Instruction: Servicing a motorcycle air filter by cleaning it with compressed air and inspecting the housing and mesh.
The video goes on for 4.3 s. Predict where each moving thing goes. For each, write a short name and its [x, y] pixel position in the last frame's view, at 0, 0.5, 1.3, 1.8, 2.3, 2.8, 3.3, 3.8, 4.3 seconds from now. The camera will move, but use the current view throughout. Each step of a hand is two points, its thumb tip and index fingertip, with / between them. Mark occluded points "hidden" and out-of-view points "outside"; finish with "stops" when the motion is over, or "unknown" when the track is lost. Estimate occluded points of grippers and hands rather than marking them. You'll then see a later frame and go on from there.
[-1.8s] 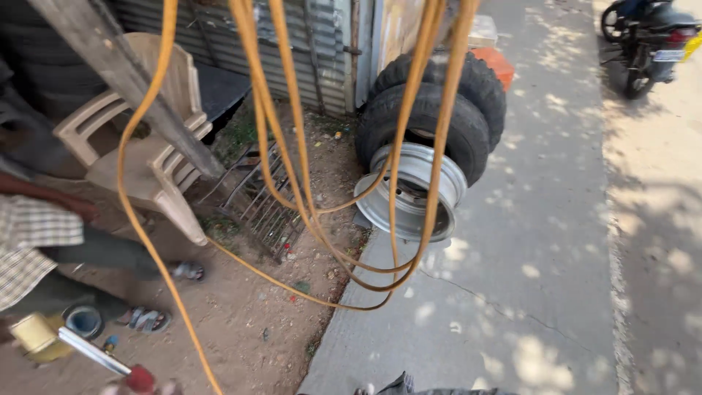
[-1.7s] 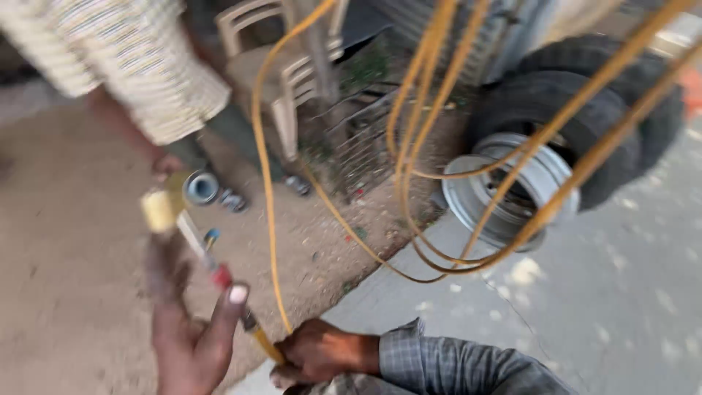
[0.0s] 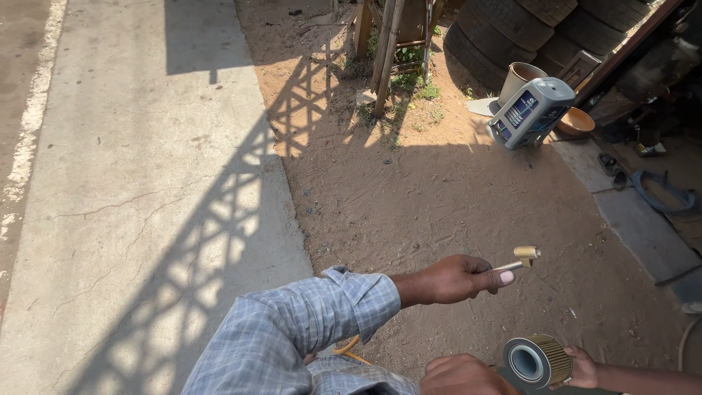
air nozzle wand on orange hose: [483, 273] [438, 269] [424, 314] [425, 316] [428, 319] [429, 315] [424, 312] [429, 310] [431, 309]
left hand: [506, 276]/[490, 289] [453, 272]/[450, 290] [439, 326]/[432, 330] [438, 327]/[434, 329] [444, 330]/[438, 333] [446, 325]/[439, 327] stops
right hand: outside/[400, 368] [494, 322]/[487, 313] [454, 353]/[447, 337] [454, 350]/[450, 337] [452, 345]/[454, 340] [453, 340]/[444, 349] [447, 342]/[450, 341] [473, 332]/[443, 353] [472, 328]/[441, 347]

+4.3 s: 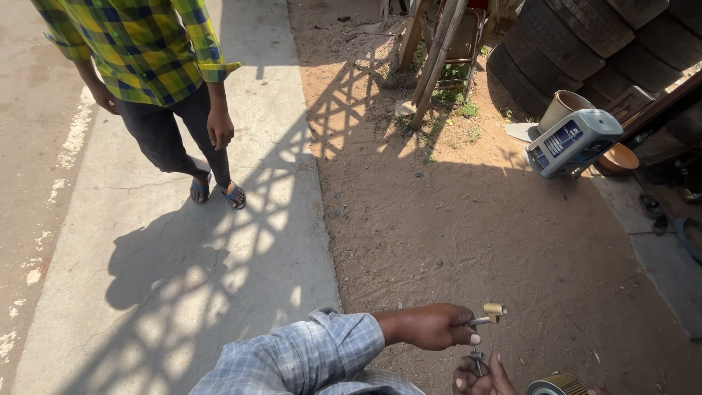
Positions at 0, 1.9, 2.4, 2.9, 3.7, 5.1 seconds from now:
air nozzle wand on orange hose: [461, 324] [291, 170] [374, 211] [504, 299] [453, 313] [420, 309]
yellow pleated cylindrical air filter: [556, 385] [556, 385] [556, 385] [556, 385] [498, 386] [466, 328]
left hand: [476, 339]/[466, 341] [315, 146]/[302, 171] [378, 150]/[374, 187] [542, 305]/[512, 305] [483, 325]/[459, 321] [460, 336]/[446, 300]
right hand: [497, 348]/[461, 363] outside outside unknown

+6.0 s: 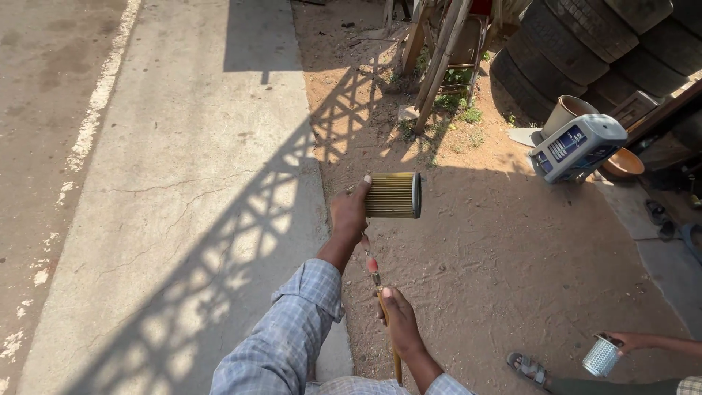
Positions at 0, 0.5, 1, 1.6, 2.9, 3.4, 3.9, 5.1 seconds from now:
air nozzle wand on orange hose: [369, 252] [395, 228] [422, 240] [451, 223] [456, 231] [459, 229] [457, 241] [454, 230]
yellow pleated cylindrical air filter: [392, 195] [414, 202] [386, 179] [450, 213] [450, 215] [459, 209] [449, 187] [448, 217]
left hand: [370, 179]/[370, 209] [397, 174]/[401, 185] [375, 145]/[378, 158] [441, 174]/[441, 185] [456, 185]/[439, 196] [466, 190]/[461, 200] [437, 191]/[457, 162] [442, 172]/[437, 190]
right hand: [389, 290]/[373, 303] [406, 277]/[410, 267] [430, 290]/[429, 286] [443, 245]/[446, 244] [452, 253]/[456, 252] [453, 255]/[457, 253] [448, 286]/[453, 285] [448, 252]/[456, 254]

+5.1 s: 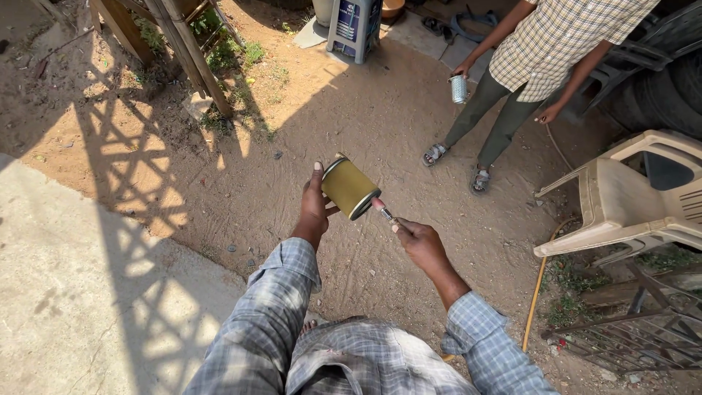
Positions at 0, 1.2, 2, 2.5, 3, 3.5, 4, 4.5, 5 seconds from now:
air nozzle wand on orange hose: [376, 203] [374, 207] [391, 182] [406, 177] [424, 170] [425, 170] [420, 166] [417, 176] [408, 173]
yellow pleated cylindrical air filter: [350, 188] [352, 191] [343, 182] [363, 180] [362, 179] [356, 163] [362, 170] [356, 171] [367, 167]
left hand: [317, 166]/[320, 175] [342, 170]/[326, 180] [347, 174]/[335, 179] [356, 163]/[344, 174] [370, 164]/[355, 170] [358, 166]/[354, 160] [359, 168]/[357, 158] [361, 161]/[357, 159] [360, 151]/[357, 158]
right hand: [394, 229]/[396, 220] [397, 233]/[392, 225] [405, 231]/[410, 235] [421, 225]/[431, 228] [424, 222]/[433, 224] [416, 225]/[425, 228] [408, 225]/[415, 226] [406, 232]/[412, 233] [406, 233]/[413, 233]

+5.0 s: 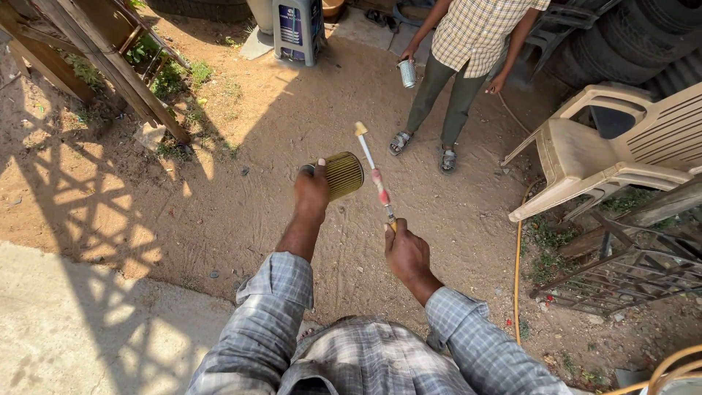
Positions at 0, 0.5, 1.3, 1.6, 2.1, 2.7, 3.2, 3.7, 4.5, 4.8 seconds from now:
air nozzle wand on orange hose: [376, 176] [376, 173] [388, 168] [382, 173] [355, 171] [361, 164] [359, 175] [357, 170] [372, 171] [370, 183]
yellow pleated cylindrical air filter: [336, 177] [341, 176] [338, 168] [332, 167] [333, 156] [320, 124] [321, 183] [317, 155] [315, 150] [316, 182]
left hand: [325, 163]/[324, 169] [327, 159]/[327, 168] [328, 153]/[326, 157] [330, 160]/[325, 153] [320, 149]/[322, 148] [286, 146]/[304, 128] [300, 133]/[313, 145] [312, 139]/[307, 147] [313, 149]/[301, 148] [284, 141]/[298, 146]
right hand: [385, 234]/[392, 233] [384, 230]/[392, 229] [386, 228]/[392, 227] [389, 228]/[396, 229] [364, 230]/[372, 232] [361, 223]/[364, 232] [377, 224]/[378, 236] [365, 229]/[371, 233] [374, 228]/[378, 235] [381, 239]/[386, 249]

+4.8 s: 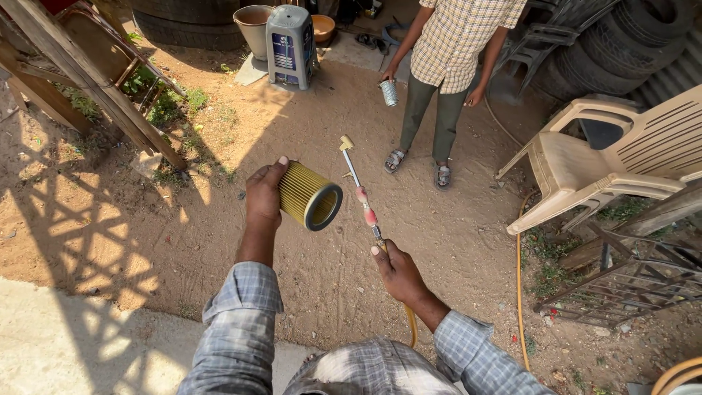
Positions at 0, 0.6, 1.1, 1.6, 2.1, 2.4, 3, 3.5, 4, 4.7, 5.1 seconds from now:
air nozzle wand on orange hose: [362, 194] [344, 223] [354, 223] [366, 221] [357, 222] [352, 223] [350, 230] [353, 234] [350, 222] [341, 232] [344, 235]
yellow pleated cylindrical air filter: [307, 196] [311, 202] [346, 222] [337, 206] [325, 212] [322, 214] [322, 218] [272, 202] [319, 210] [308, 225] [316, 227]
left hand: [273, 158]/[288, 162] [303, 164]/[297, 175] [282, 206]/[292, 209] [323, 199]/[319, 205] [288, 206]/[308, 204] [287, 206]/[305, 204] [292, 210]/[300, 213] [293, 209]/[253, 183] [336, 251]/[329, 220] [260, 217]/[275, 221] [294, 203]/[280, 216]
right hand: [375, 249]/[382, 259] [383, 266]/[381, 267] [375, 249]/[374, 241] [381, 240]/[381, 234] [376, 242]/[375, 233] [372, 245]/[370, 236] [367, 251]/[361, 238] [385, 270]/[378, 255] [371, 240]/[364, 229] [362, 250]/[354, 241] [363, 252]/[355, 241]

